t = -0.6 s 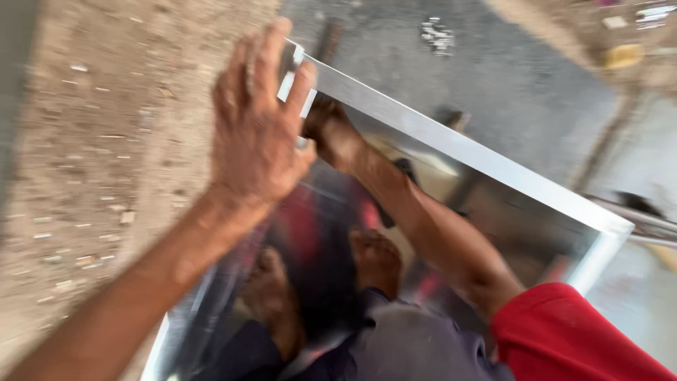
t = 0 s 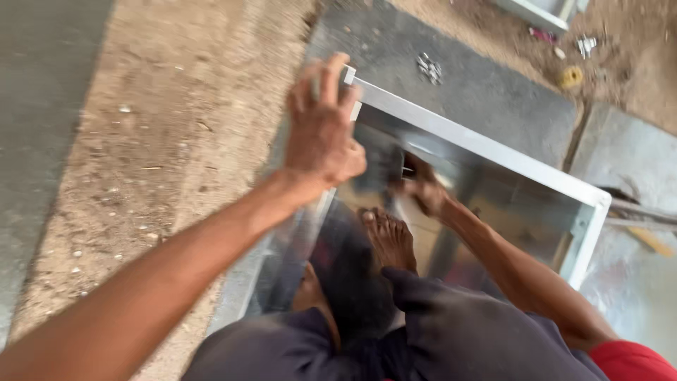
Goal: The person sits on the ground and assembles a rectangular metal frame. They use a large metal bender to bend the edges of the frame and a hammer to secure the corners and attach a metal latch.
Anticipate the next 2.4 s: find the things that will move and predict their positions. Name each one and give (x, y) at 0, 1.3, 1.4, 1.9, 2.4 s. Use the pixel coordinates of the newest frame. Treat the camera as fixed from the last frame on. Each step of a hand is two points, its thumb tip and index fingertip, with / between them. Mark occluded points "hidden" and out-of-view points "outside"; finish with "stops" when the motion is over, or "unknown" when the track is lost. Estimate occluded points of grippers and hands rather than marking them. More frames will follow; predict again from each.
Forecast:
wooden-handled hammer: (457, 140) (457, 140) (457, 140) (458, 98) (512, 152)
dark steel backing bar: (395, 178) (355, 131) (357, 131) (350, 146) (348, 152)
left hand: (337, 143)/(346, 92) (310, 159)/(314, 128) (313, 165)/(317, 126) (328, 147)/(332, 138) (328, 152)/(331, 146)
right hand: (391, 172)/(394, 160) (454, 121)/(457, 117) (475, 163)/(478, 149) (497, 170)/(488, 177) (512, 143)/(508, 158)

